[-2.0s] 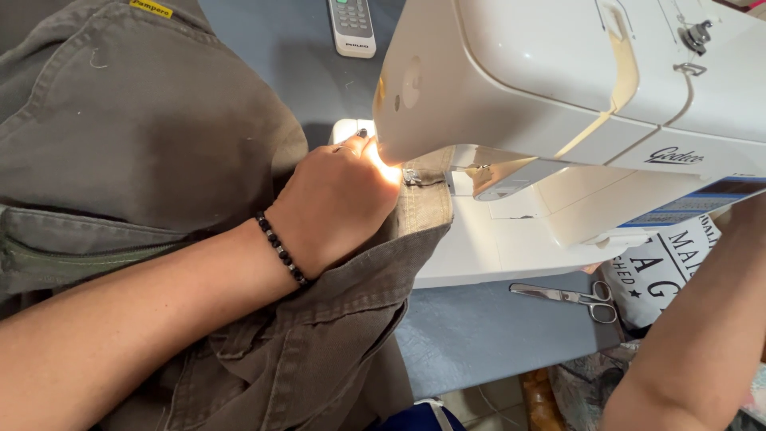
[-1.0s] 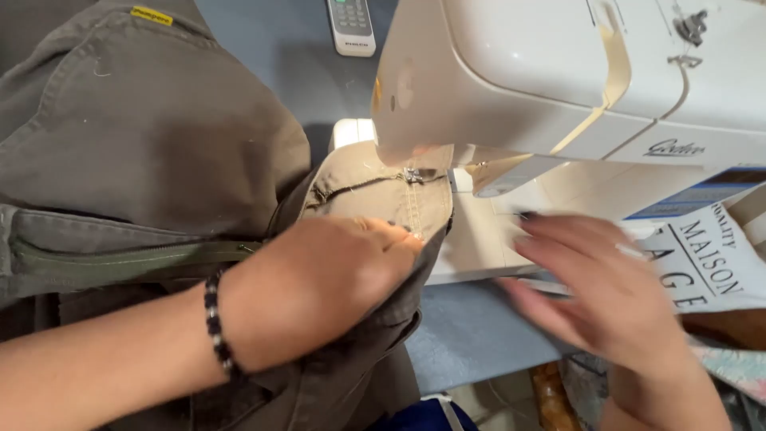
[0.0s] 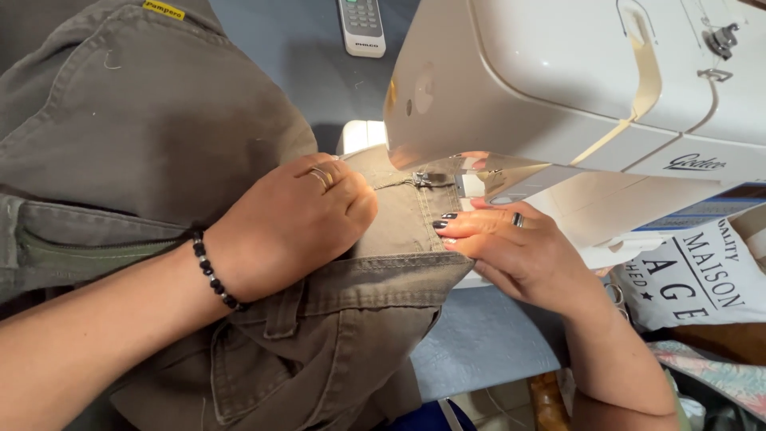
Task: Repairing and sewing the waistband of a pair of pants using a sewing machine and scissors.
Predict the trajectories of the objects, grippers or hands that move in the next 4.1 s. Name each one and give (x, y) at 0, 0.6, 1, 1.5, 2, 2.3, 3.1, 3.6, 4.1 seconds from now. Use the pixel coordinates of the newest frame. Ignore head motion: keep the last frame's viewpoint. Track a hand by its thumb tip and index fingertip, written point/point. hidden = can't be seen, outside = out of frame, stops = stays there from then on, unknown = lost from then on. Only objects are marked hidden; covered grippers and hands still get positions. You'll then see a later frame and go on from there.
olive-brown pants: (203, 215) (218, 224) (216, 233) (204, 241) (205, 259) (198, 258) (223, 231) (231, 225) (228, 221)
left hand: (339, 185)/(346, 207) (417, 259)/(418, 212) (421, 256)/(426, 210) (421, 256)/(430, 211) (422, 245)/(411, 238) (420, 241)/(420, 228) (422, 221)/(432, 196) stops
right hand: (471, 252)/(451, 250) (465, 258)/(443, 247) (464, 260)/(444, 246) (468, 262)/(447, 247) (470, 270)/(447, 252) (471, 261)/(453, 243) (468, 249)/(447, 228) (466, 234)/(449, 212) (466, 238)/(449, 217)

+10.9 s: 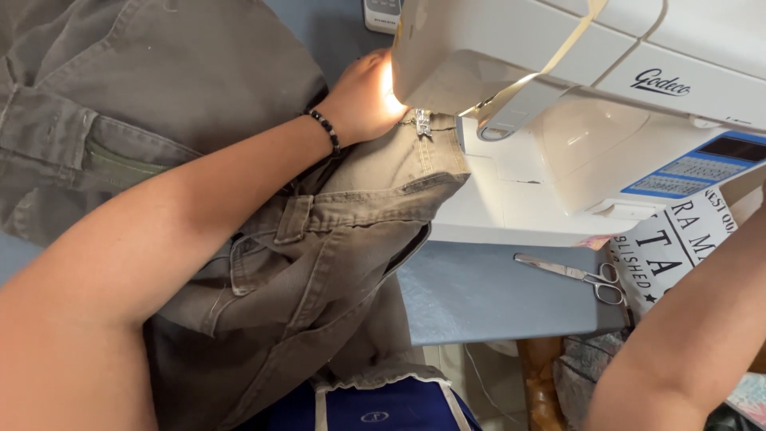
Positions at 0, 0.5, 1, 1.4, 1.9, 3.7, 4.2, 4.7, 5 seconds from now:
olive-brown pants: (257, 221) (255, 221) (243, 226) (242, 224) (237, 165) (241, 157) (241, 159) (233, 162) (254, 229)
left hand: (414, 96)/(408, 71) (407, 88)/(400, 83) (336, 136)/(388, 116) (331, 103)/(351, 117) (418, 183)/(402, 156) (421, 184)/(409, 142) (421, 184)/(410, 143) (421, 180)/(398, 153) (397, 124)/(401, 96)

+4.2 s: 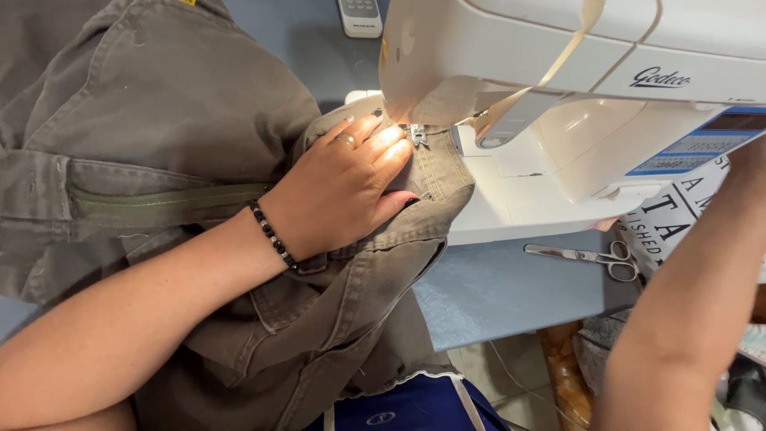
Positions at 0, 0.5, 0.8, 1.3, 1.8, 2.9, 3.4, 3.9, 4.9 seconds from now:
olive-brown pants: (227, 204) (220, 207) (252, 271) (247, 256) (250, 250) (254, 258) (267, 280) (260, 255) (260, 245)
left hand: (413, 200)/(397, 161) (412, 197)/(386, 173) (381, 143)/(380, 116) (341, 136)/(406, 139) (380, 128)/(383, 145) (372, 127)/(414, 131) (378, 142)/(372, 169) (393, 143)/(391, 145) (392, 129)/(360, 144)

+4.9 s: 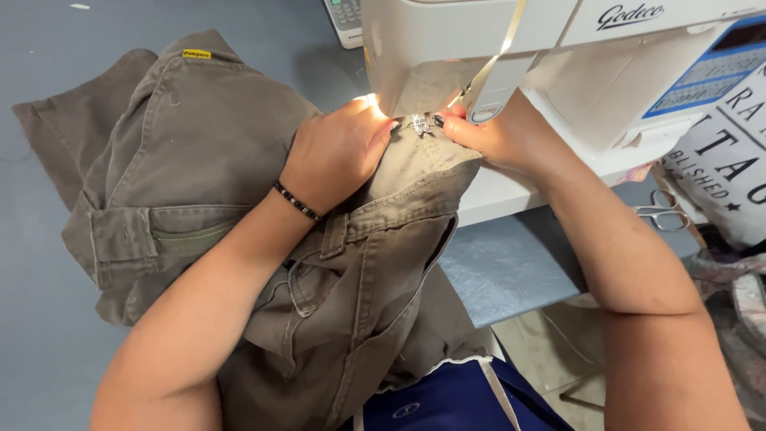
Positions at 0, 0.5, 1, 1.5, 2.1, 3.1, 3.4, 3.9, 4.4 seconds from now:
olive-brown pants: (293, 251) (292, 251) (294, 243) (299, 237) (289, 249) (259, 255) (270, 260) (284, 251) (280, 262)
silver metal scissors: (649, 212) (649, 212) (649, 212) (649, 212) (649, 212) (649, 212) (649, 212) (649, 212) (619, 210)
left hand: (391, 125)/(366, 145) (395, 132)/(407, 129) (393, 135)/(412, 126) (403, 147)/(396, 134) (418, 194)/(415, 200) (398, 208)/(424, 232) (402, 205)/(435, 220) (426, 254)/(439, 241) (421, 266)/(443, 227)
right hand: (445, 116)/(456, 120) (432, 113)/(439, 119) (442, 117)/(435, 123) (462, 130)/(461, 119) (480, 186)/(533, 200) (388, 333)/(388, 300) (422, 320)/(405, 299) (467, 301)/(453, 296) (673, 236)/(651, 198)

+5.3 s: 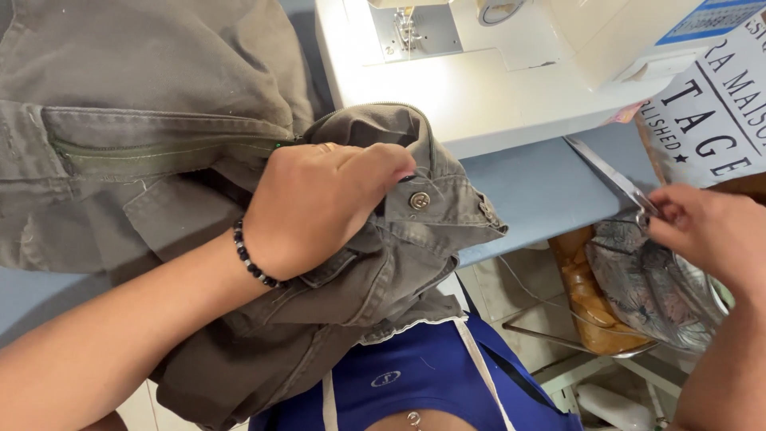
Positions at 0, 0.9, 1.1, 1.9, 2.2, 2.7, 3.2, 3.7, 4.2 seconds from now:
olive-brown pants: (221, 198) (222, 201) (226, 184) (226, 184) (226, 184) (226, 184) (226, 184) (278, 236) (298, 168)
silver metal scissors: (627, 188) (481, 193) (478, 193) (492, 190) (499, 188) (501, 186) (655, 202) (561, 217) (567, 186)
left hand: (389, 169)/(395, 171) (433, 143)/(438, 164) (449, 135)/(452, 156) (397, 165)/(362, 192) (430, 157)/(413, 167) (421, 146)/(433, 156) (358, 160)/(362, 172) (441, 72)/(465, 86) (423, 86)/(411, 110)
right hand: (655, 224)/(654, 206) (501, 219)/(538, 198) (508, 209)/(535, 200) (503, 207)/(565, 199) (507, 200)/(562, 195) (504, 195)/(564, 199) (636, 236)/(652, 232) (564, 263)/(586, 247) (554, 237)/(604, 198)

